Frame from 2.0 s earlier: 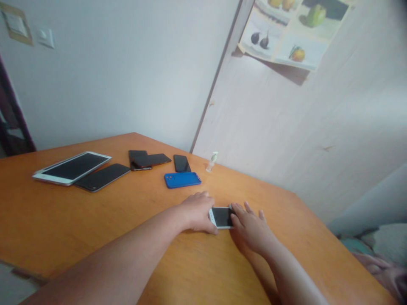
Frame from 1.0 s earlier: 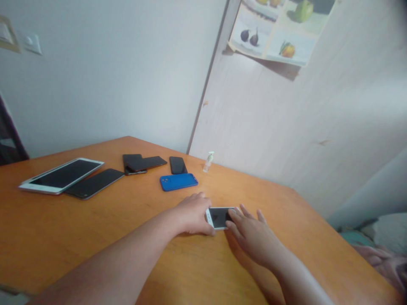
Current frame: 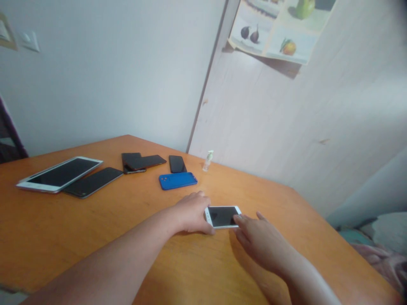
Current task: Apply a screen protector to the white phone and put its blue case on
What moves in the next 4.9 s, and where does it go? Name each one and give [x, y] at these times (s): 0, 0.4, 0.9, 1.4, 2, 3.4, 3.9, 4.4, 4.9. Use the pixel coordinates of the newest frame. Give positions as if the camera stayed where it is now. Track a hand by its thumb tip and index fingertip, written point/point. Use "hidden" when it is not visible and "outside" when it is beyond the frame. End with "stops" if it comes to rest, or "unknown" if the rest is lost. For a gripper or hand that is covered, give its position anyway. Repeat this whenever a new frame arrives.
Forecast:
white phone: [223, 217] [224, 217] [223, 216] [224, 216] [223, 217] [218, 217] [220, 216] [217, 211] [216, 214]
right hand: [235, 229]/[232, 229] [240, 227]/[240, 234] [234, 231]/[230, 235] [242, 225]/[242, 234] [238, 222]/[230, 219] [224, 221]/[218, 214] [220, 225]/[213, 212] [213, 223]/[207, 210] [214, 224]/[206, 214]

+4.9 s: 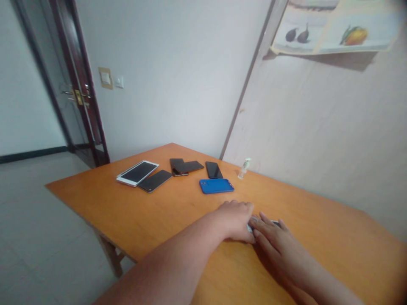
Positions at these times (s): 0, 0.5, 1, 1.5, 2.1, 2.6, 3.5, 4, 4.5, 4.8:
white phone: [259, 224] [259, 227] [270, 227] [266, 212] [258, 213] [264, 218] [263, 218] [262, 218] [266, 229] [265, 229]
small cleaning wipe: hidden hidden [289, 215] [304, 209] [277, 215] [282, 219] [279, 220] [279, 222] [278, 224] [273, 223]
left hand: [258, 242]/[254, 217] [255, 243]/[253, 216] [253, 233]/[250, 226] [253, 202]/[247, 211] [254, 223]/[246, 213] [253, 229]/[255, 215] [255, 230]/[254, 218] [254, 230]/[256, 217] [257, 239]/[257, 219] [258, 243]/[250, 223]
right hand: [257, 234]/[246, 222] [269, 235]/[257, 230] [293, 216]/[284, 212] [309, 212]/[299, 204] [278, 216]/[273, 208] [283, 219]/[277, 217] [278, 222]/[273, 227] [273, 225]/[267, 221] [277, 224]/[272, 226] [273, 223]/[270, 224]

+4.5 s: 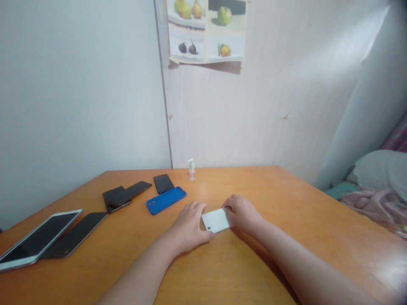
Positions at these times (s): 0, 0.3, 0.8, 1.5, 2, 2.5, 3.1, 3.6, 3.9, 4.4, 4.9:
small cleaning wipe: [226, 209] [223, 211] [217, 208] [215, 219] [215, 224] [221, 218] [232, 210] [227, 212] [213, 217] [226, 216] [221, 216]
left hand: [211, 235]/[208, 215] [213, 237]/[204, 222] [214, 238]/[204, 220] [213, 236]/[210, 219] stops
right hand: [225, 209]/[223, 213] [222, 210]/[221, 212] [219, 209]/[218, 213] [222, 218]/[221, 221] [224, 222]/[222, 222] [226, 217]/[228, 220] [232, 210]/[231, 211] [227, 212]/[225, 217] [216, 220]/[216, 223] [225, 217]/[222, 214] [227, 220]/[224, 226]

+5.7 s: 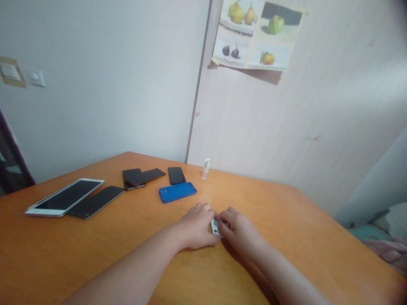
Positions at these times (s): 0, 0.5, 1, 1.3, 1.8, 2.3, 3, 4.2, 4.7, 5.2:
white phone: [215, 226] [221, 227] [222, 228] [224, 226] [227, 227] [227, 226] [230, 226] [229, 226] stops
small cleaning wipe: [218, 224] [221, 218] [225, 220] [230, 230] [235, 229] [235, 224] [241, 222] [240, 215] [235, 219] [234, 221]
right hand: [223, 225]/[217, 226] [225, 220]/[223, 222] [229, 221]/[226, 223] [234, 231]/[232, 233] [237, 231]/[237, 232] [238, 224]/[238, 226] [242, 222]/[241, 223] [241, 217]/[237, 218] [235, 224]/[232, 227] [233, 225]/[228, 216]

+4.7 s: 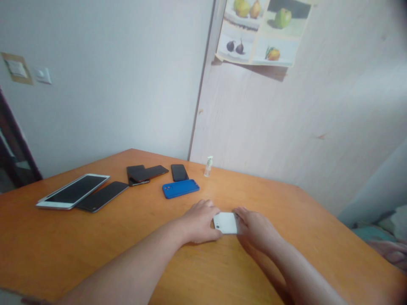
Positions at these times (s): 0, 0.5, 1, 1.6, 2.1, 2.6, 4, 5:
small cleaning wipe: [237, 216] [236, 218] [236, 219] [228, 223] [236, 224] [241, 219] hidden hidden
left hand: [221, 236]/[221, 222] [222, 236]/[220, 222] [221, 236]/[221, 221] [221, 236]/[220, 221] [221, 236]/[220, 222] [220, 235]/[219, 222] [221, 234]/[220, 222] [221, 234]/[221, 211]
right hand: [237, 220]/[234, 224] [235, 222]/[230, 212] [242, 222]/[238, 227] [237, 226]/[235, 227] [241, 227]/[240, 228] [244, 220]/[243, 224] [231, 223]/[228, 213] [229, 221]/[225, 211]

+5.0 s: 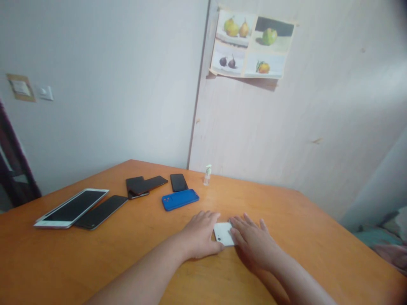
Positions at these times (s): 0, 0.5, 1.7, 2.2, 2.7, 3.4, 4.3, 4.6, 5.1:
small cleaning wipe: hidden [219, 238] [235, 233] [233, 233] [230, 232] [241, 233] [234, 222] [228, 221] [217, 215]
left hand: [223, 247]/[222, 222] [224, 248]/[223, 219] [224, 248]/[221, 232] [223, 248]/[221, 235] [224, 247]/[221, 234] [224, 247]/[222, 233] [220, 225]/[222, 217] [229, 228]/[235, 226] [215, 216]/[220, 217]
right hand: [231, 232]/[226, 222] [226, 248]/[216, 235] [237, 234]/[233, 223] [242, 234]/[235, 225] [238, 235]/[232, 236] [247, 239]/[243, 238] [235, 221]/[236, 220] [231, 223]/[233, 222] [246, 248]/[240, 217]

